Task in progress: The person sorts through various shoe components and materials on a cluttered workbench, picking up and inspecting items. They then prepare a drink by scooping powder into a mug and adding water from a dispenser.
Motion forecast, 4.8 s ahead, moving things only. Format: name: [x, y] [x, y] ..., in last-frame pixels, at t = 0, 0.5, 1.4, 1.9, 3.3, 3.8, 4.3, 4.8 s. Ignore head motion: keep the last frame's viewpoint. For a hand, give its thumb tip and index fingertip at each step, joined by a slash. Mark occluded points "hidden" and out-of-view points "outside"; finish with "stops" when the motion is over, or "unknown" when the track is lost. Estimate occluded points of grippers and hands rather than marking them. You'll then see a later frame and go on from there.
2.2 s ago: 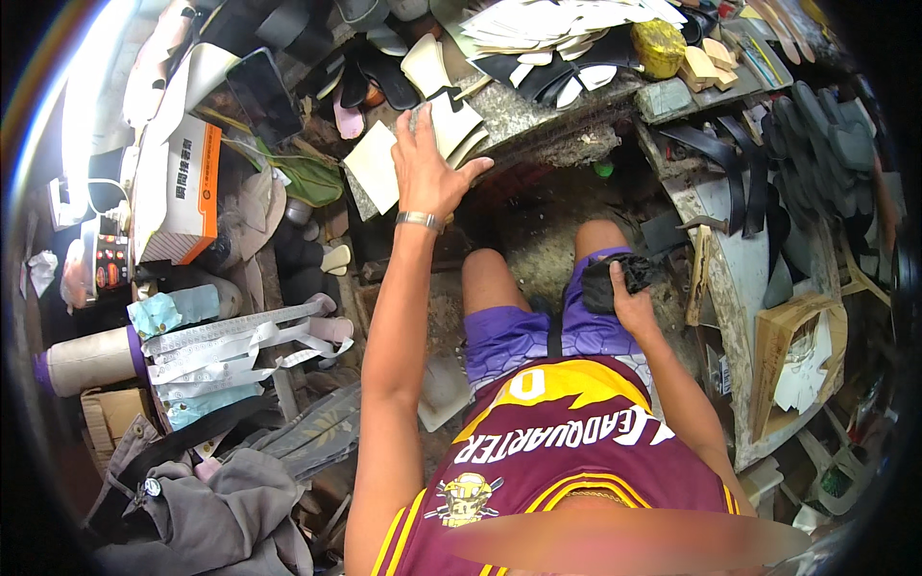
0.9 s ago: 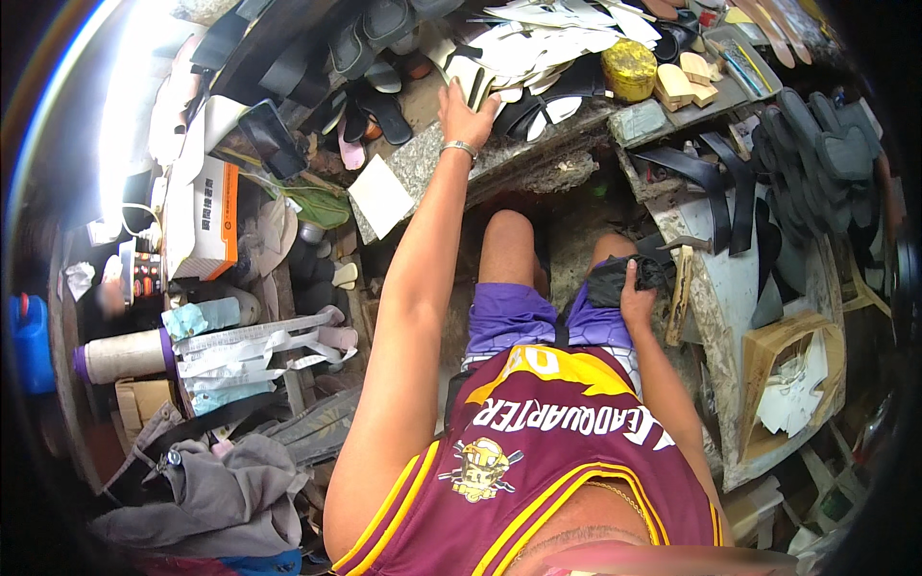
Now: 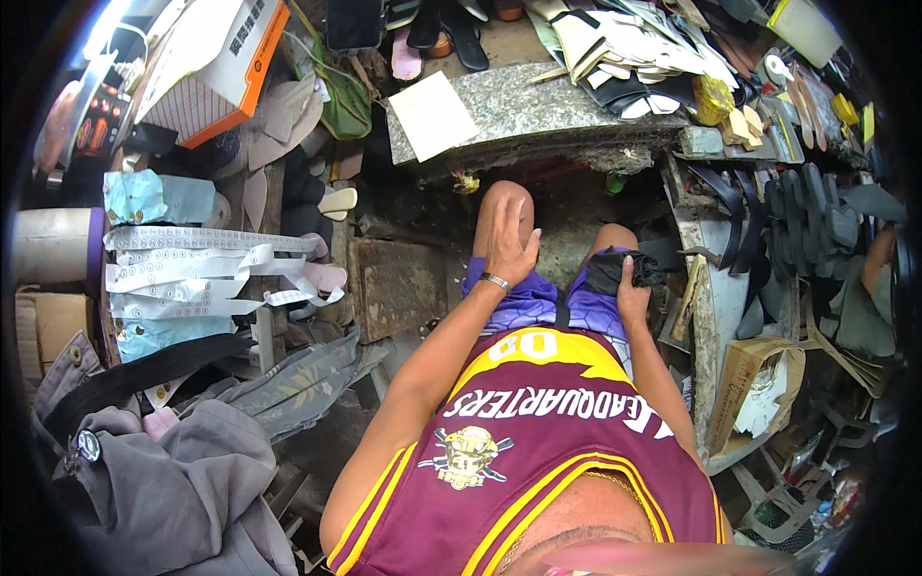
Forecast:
black cloth rag: [619, 271] [587, 286] [588, 279] [589, 278] [500, 196] [494, 192] stops
left hand: [537, 230]/[523, 199] [545, 264]/[542, 225] [576, 301]/[569, 294] [576, 300]/[569, 295] [512, 219]/[496, 221] [507, 214]/[491, 216] stops
right hand: [628, 257]/[629, 262] [577, 277]/[584, 279] [621, 281]/[612, 280] [640, 281]/[632, 279] [622, 288]/[623, 290] [622, 282]/[626, 284] stops

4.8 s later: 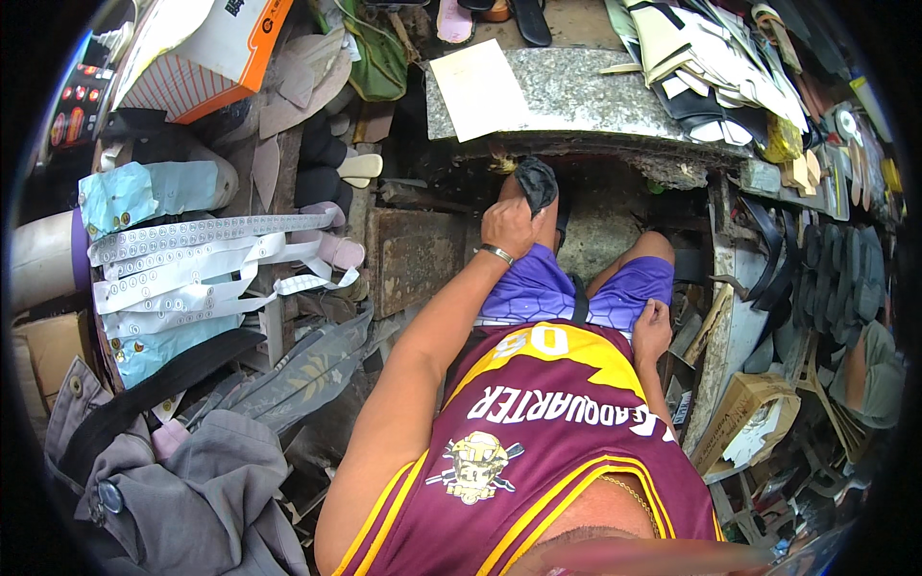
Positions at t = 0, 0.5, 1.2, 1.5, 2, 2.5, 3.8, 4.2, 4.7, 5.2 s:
black cloth rag: [536, 183] [534, 183] [533, 183] [533, 182] [533, 181] [532, 181] [598, 131] outside outside outside
right hand: [651, 299]/[655, 302] [652, 300]/[654, 302] [653, 299]/[654, 301] [652, 299]/[653, 302] [653, 299]/[654, 301] [652, 298]/[653, 301] [660, 349]/[661, 347] [681, 343]/[681, 345] [686, 353]/[686, 352] [697, 362]/[698, 362]

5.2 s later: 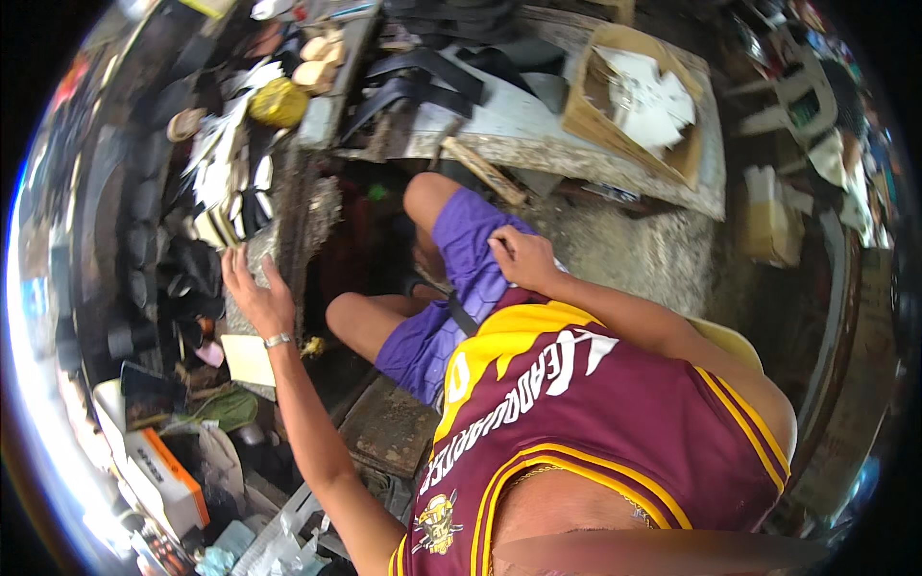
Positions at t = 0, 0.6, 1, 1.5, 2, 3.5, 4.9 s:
cardboard box of white patterns: [637, 101] [637, 101] [637, 101] [637, 101] [637, 105] [737, 185] hidden
left hand: [264, 258]/[243, 245] [400, 257]/[384, 239] [412, 259]/[398, 245] [417, 286]/[402, 274] [422, 300]/[407, 290] [413, 275]/[404, 265] [319, 418]/[312, 409]
right hand: [492, 245]/[496, 239] [503, 241]/[506, 236] [499, 231]/[504, 228] [613, 120]/[575, 135] [629, 135]/[611, 128] [709, 188]/[700, 169] [378, 290]/[380, 253]

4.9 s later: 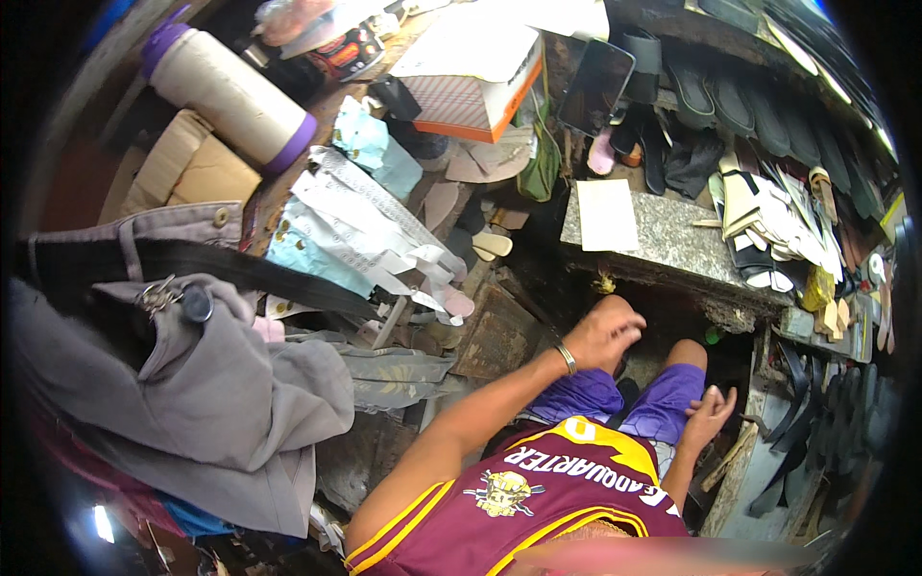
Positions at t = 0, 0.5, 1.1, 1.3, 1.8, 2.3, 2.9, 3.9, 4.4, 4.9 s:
plastic bag of pinkish food: [295, 17] [295, 17] [295, 17] [295, 17] [286, 25] [279, 28] hidden hidden [787, 250] [711, 315]
clear plastic container: [339, 23] [339, 23] [339, 23] [339, 23] [339, 23] [339, 23] [343, 25] [471, 51] [659, 226] [660, 214]
clear plastic lid: hidden hidden hidden hidden hidden hidden [248, 64] [480, 91] [667, 230] [675, 215]
left hand: [634, 335]/[638, 324] [515, 124]/[504, 99] [349, 38]/[262, 53] [363, 103]/[249, 104] [503, 311]/[466, 269] [464, 253]/[428, 206] [325, 103]/[277, 87] [474, 87]/[448, 39] [665, 215]/[650, 196] [690, 277]/[694, 240]
right hand: [715, 389]/[732, 386] [679, 403]/[699, 390] [631, 203]/[660, 127] [353, 37]/outside [255, 83]/[246, 46] [245, 40]/[251, 26] outside unknown

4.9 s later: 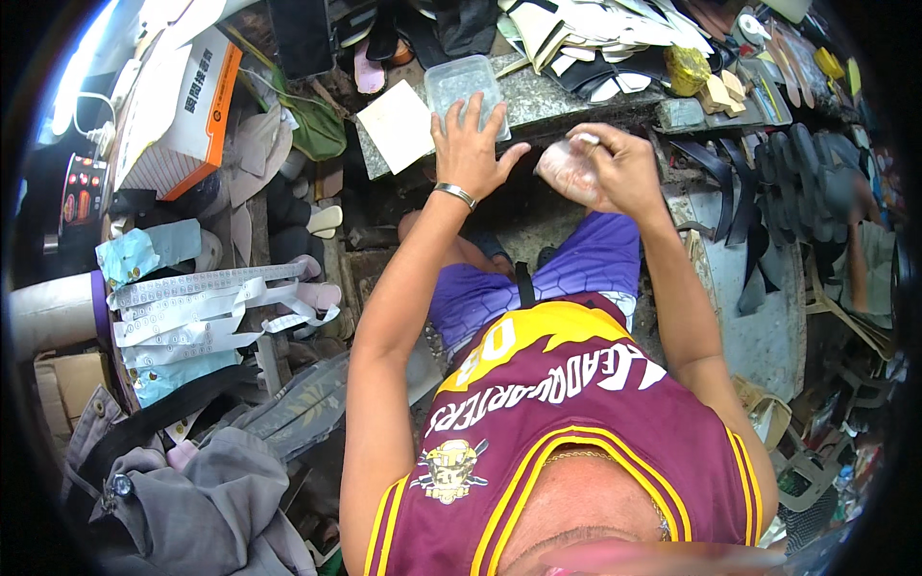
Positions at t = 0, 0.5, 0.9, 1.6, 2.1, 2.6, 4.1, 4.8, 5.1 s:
plastic bag of pinkish food: [572, 171] [541, 169] [555, 171] [486, 85] [475, 75] [482, 85] [475, 87] [483, 86] [485, 80]
clear plastic container: [465, 95] [465, 88] [473, 95] [470, 84] stops
clear plastic lid: [465, 92] [470, 84] [474, 90] [456, 67] [449, 62] [465, 69] [444, 65] [475, 77] [473, 76]
left hand: [523, 145]/[504, 104] [515, 126]/[507, 97] [480, 90]/[474, 86] [448, 87]/[444, 86] [466, 90]/[452, 77] [470, 111]/[464, 87] [432, 101]/[426, 90] [508, 130]/[488, 98] [515, 121]/[483, 88]
right hand: [586, 142]/[574, 130] [539, 144]/[535, 136] [549, 134]/[543, 127] [501, 39]/[504, 38] [486, 53]/[494, 40] [510, 104]/[513, 76] [479, 109]/[477, 105] [519, 99]/[524, 88] [498, 84]/[512, 77]

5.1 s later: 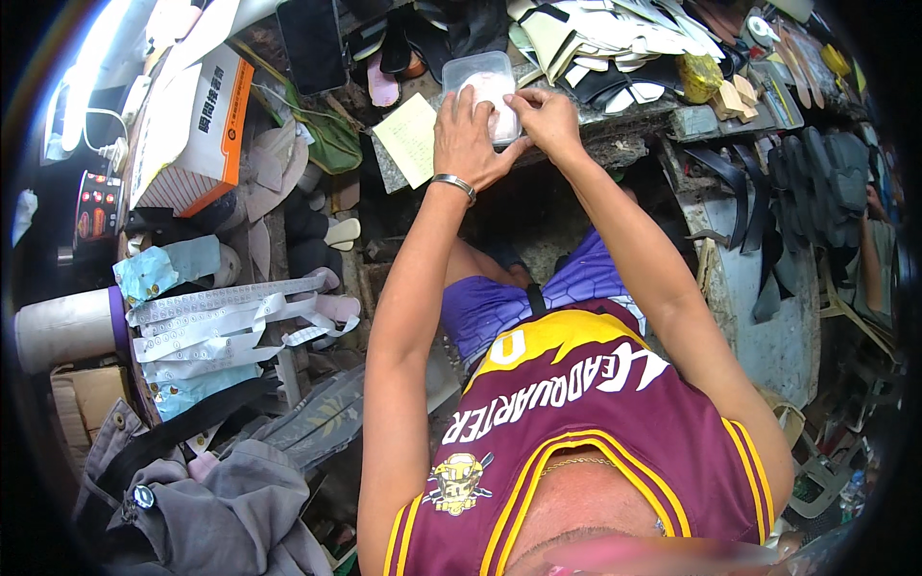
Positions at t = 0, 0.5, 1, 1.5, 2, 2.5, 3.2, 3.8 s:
plastic bag of pinkish food: [491, 98] [488, 97] [482, 124] [513, 168] [343, 240] [105, 306] [122, 127] hidden
clear plastic container: [483, 98] [481, 95] [485, 117] [515, 157] [375, 183] [132, 220] [131, 107] [93, 162]
clear plastic lid: [480, 94] [478, 92] [480, 116] [510, 157] [354, 193] [89, 270] [100, 121] [80, 167]
red and black instant noodle cup: [98, 207] [98, 207] [98, 207] [98, 207] [98, 207] [98, 207] [95, 203] [78, 255]
left hand: [523, 140]/[490, 107] [520, 133]/[502, 92] [517, 170]/[499, 124] [547, 231]/[520, 165] [446, 357]/[382, 297] unknown
right hand: [505, 101]/[519, 92] [506, 98]/[515, 94] [509, 137]/[518, 126] [537, 187]/[555, 163] [465, 221]/[469, 126] [40, 312]/[96, 151] [91, 82]/[159, 33] [85, 131]/[113, 103]

